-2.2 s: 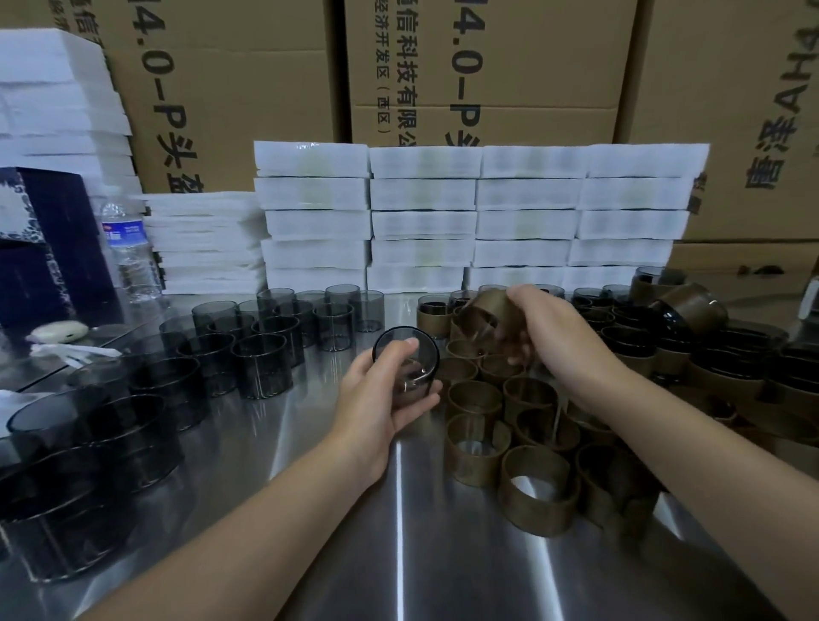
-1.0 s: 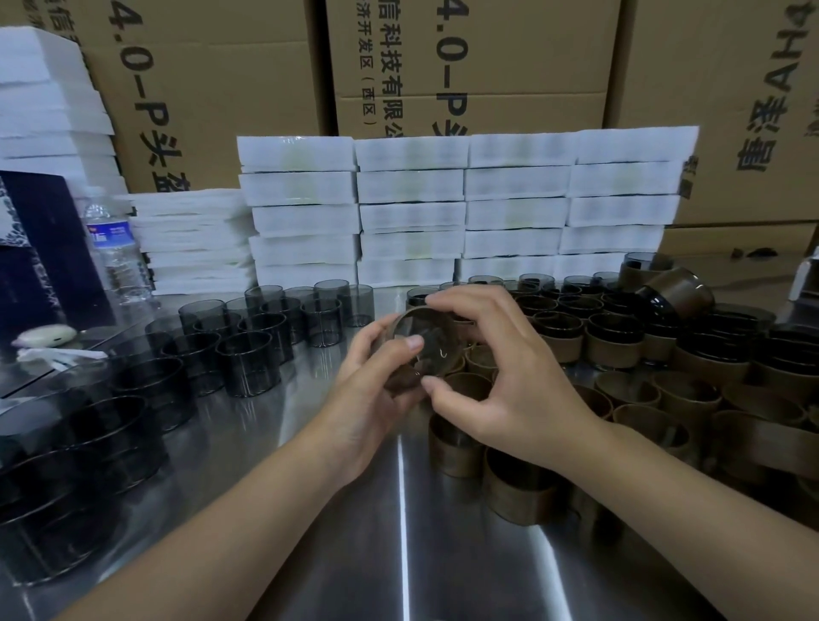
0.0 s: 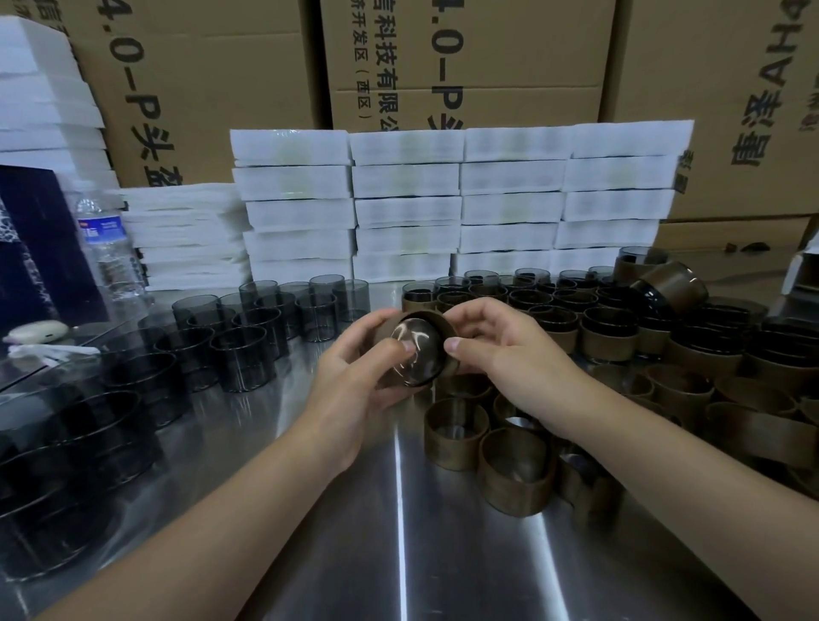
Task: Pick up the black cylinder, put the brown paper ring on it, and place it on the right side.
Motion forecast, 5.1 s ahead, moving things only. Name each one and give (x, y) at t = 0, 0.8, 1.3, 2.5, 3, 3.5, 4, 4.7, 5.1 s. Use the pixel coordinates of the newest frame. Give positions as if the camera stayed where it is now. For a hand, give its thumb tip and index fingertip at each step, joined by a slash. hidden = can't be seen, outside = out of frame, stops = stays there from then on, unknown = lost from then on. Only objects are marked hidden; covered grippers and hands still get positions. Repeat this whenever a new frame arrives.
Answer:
smoky black glass cylinder: (411, 350) (412, 354) (416, 355) (554, 285) (536, 331) (527, 332) (551, 329) stops
brown paper ring: (416, 346) (417, 353) (421, 361) (554, 290) (534, 344) (523, 345) (547, 344) stops
smoky black glass cylinder: (241, 357) (241, 357) (241, 357) (241, 357) (241, 357) (241, 357) (265, 339) (331, 324) (365, 335)
left hand: (415, 352)/(410, 315) (375, 302)/(442, 327) (372, 306)/(421, 339) (392, 348)/(411, 352) (391, 356)/(412, 357) (317, 334)/(298, 298) (301, 366)/(275, 333) (300, 303)/(316, 310) (354, 308)/(381, 327)
right hand: (438, 340)/(434, 322) (432, 307)/(423, 342) (444, 308)/(427, 340) (526, 294)/(532, 264) (524, 358)/(527, 338) (512, 343)/(521, 330) (512, 302)/(515, 301) (480, 315)/(469, 311) (480, 348)/(483, 347)

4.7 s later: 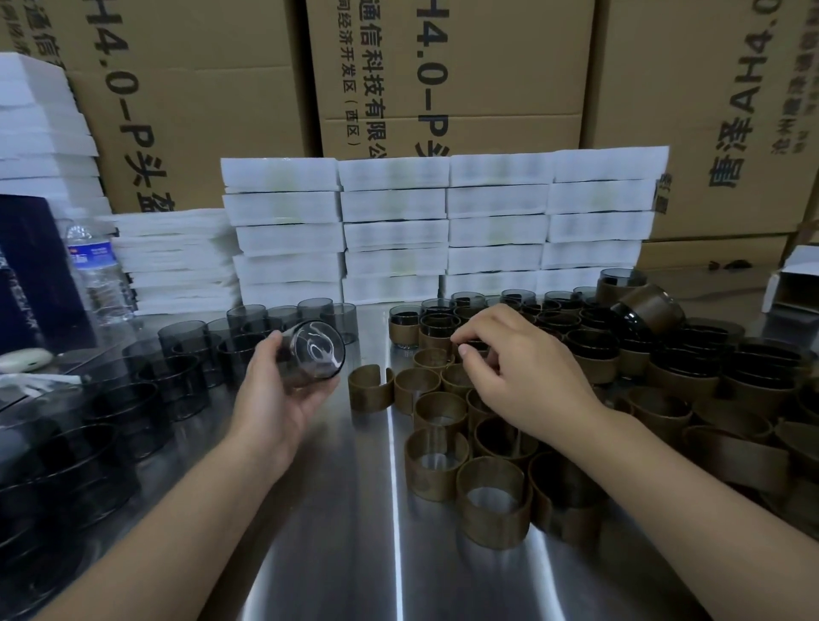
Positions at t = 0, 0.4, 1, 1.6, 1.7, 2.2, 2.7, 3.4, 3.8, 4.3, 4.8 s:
smoky black glass cylinder: (311, 353) (341, 367) (361, 378) (387, 389) (392, 388) (393, 387) (390, 376) (397, 400) (400, 394) stops
brown paper ring: (440, 414) (440, 414) (428, 390) (427, 343) (422, 355) (399, 363) (395, 370) (401, 395) stops
left hand: (283, 331)/(300, 338) (334, 337)/(363, 354) (356, 346)/(381, 359) (381, 347)/(408, 355) (386, 339)/(414, 354) (401, 365)/(411, 360) (387, 394)/(399, 347) (385, 353)/(424, 358) (377, 337)/(430, 359) (375, 339)/(432, 364) (372, 338)/(425, 356)
right hand: (460, 342)/(449, 337) (462, 373)/(465, 372) (437, 379)/(440, 390) (434, 318)/(448, 350) (412, 352)/(444, 357) (386, 407)/(403, 362) (407, 368)/(405, 337) (418, 341)/(402, 370) (413, 342)/(395, 378) (418, 331)/(406, 367) (413, 333)/(401, 367)

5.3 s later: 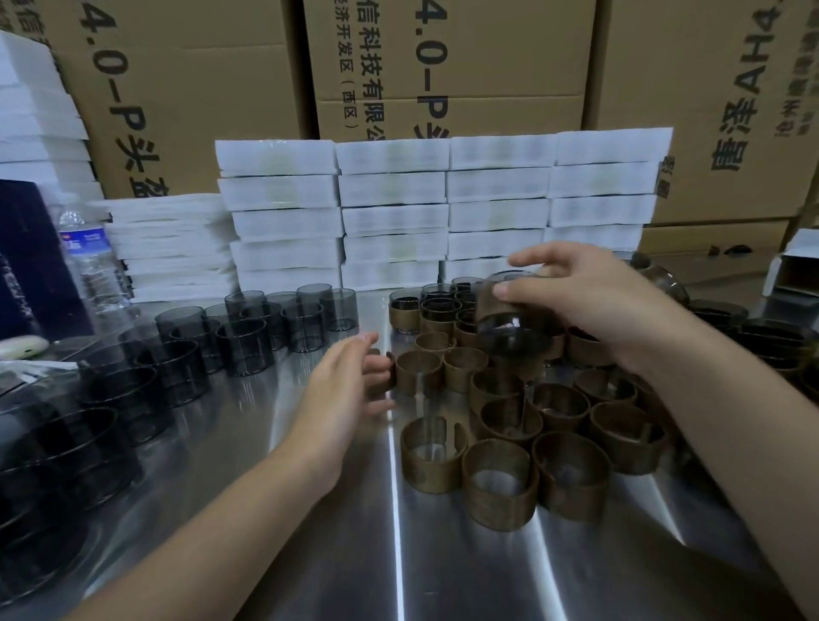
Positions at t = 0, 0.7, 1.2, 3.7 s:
smoky black glass cylinder: (514, 315) (560, 327) (555, 339) hidden
brown paper ring: (514, 309) (558, 337) (556, 357) hidden
left hand: (362, 332)/(384, 331) (359, 352)/(376, 349) (364, 366)/(387, 363) unknown
right hand: (487, 287)/(500, 263) (552, 328)/(553, 321) (484, 276)/(480, 272) unknown

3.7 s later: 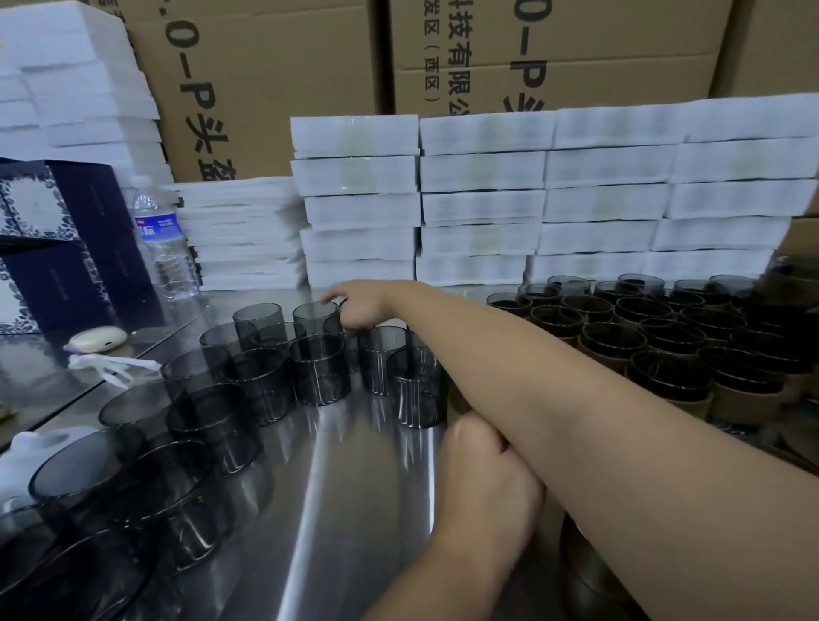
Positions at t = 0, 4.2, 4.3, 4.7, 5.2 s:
smoky black glass cylinder: hidden hidden hidden (608, 350) (559, 368)

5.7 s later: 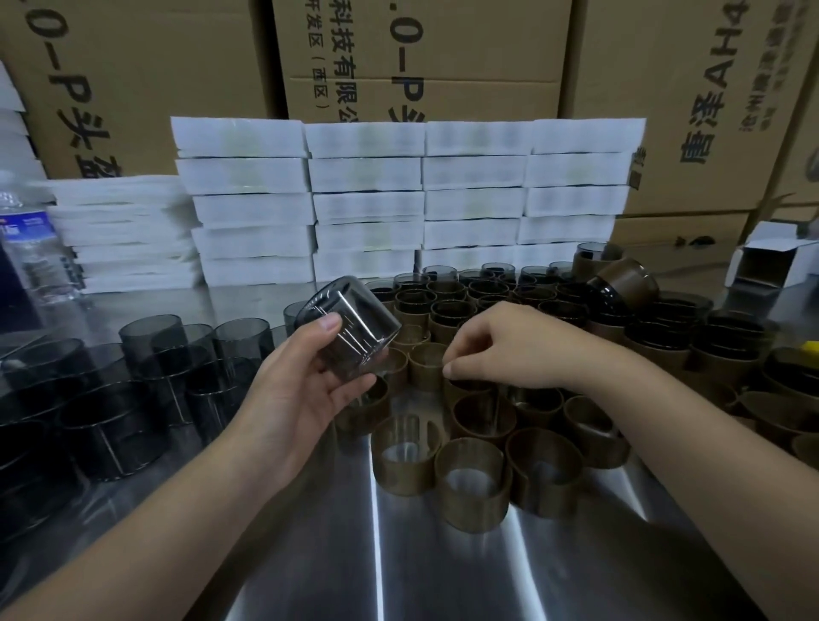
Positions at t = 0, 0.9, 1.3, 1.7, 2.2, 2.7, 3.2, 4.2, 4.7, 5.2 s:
smoky black glass cylinder: (348, 327) (375, 363) (380, 359) (381, 368) (358, 359) (375, 367) (370, 360) (396, 381) (416, 386) (430, 390)
brown paper ring: (406, 453) (463, 319) (435, 332) (422, 343) (402, 340) (403, 356) (388, 352) (418, 377) (418, 380) (430, 379)
left hand: (347, 325)/(368, 309) (391, 378)/(387, 323) (406, 407)/(392, 315) (418, 407)/(402, 321) (415, 405)/(378, 314) (395, 372)/(393, 333) (400, 388)/(379, 330) (427, 422)/(410, 333) (411, 405)/(425, 348) (407, 345)/(455, 360)
right hand: (435, 367)/(438, 371) (435, 305)/(436, 284) (401, 337)/(417, 278) (378, 355)/(388, 289) (382, 374)/(386, 283) (366, 411)/(383, 320) (400, 357)/(396, 316) (444, 388)/(412, 357) (436, 391)/(429, 371) (463, 325)/(413, 362)

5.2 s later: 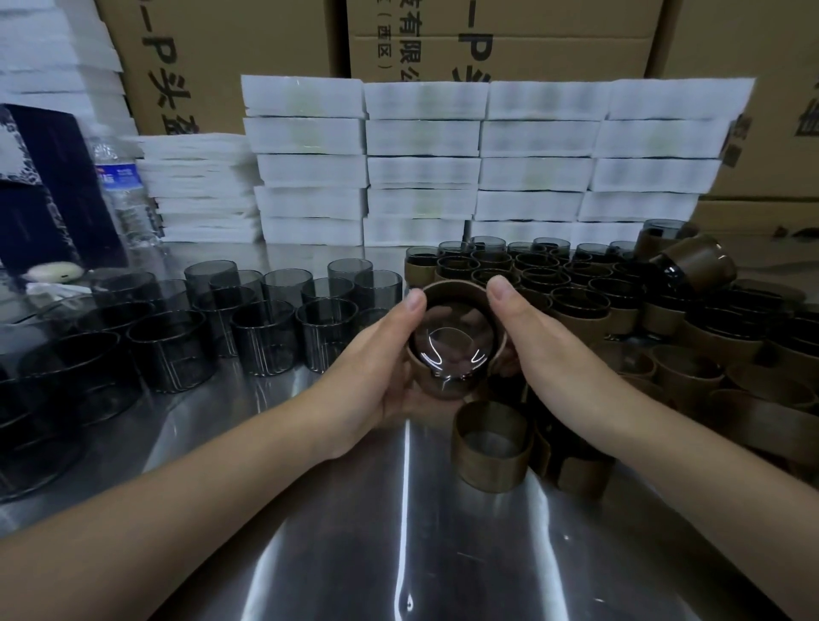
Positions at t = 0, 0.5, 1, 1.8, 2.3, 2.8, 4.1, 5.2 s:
smoky black glass cylinder: (453, 342) (446, 341) (442, 339) (440, 335) (442, 334) (437, 335) (648, 305) (635, 314)
brown paper ring: (456, 334) (446, 336) (443, 333) (444, 335) (445, 334) (443, 335) (643, 319) (628, 331)
left hand: (432, 292)/(483, 317) (414, 284)/(467, 310) (417, 278)/(472, 310) (408, 268)/(472, 310) (416, 272)/(473, 306) (408, 268)/(469, 297) (428, 328)/(460, 347) (315, 266)/(340, 263)
right hand: (491, 274)/(442, 318) (477, 288)/(457, 332) (486, 303)/(459, 306) (481, 295)/(448, 302) (487, 297)/(448, 296) (483, 295)/(443, 299) (632, 305)/(629, 292) (637, 322)/(627, 314)

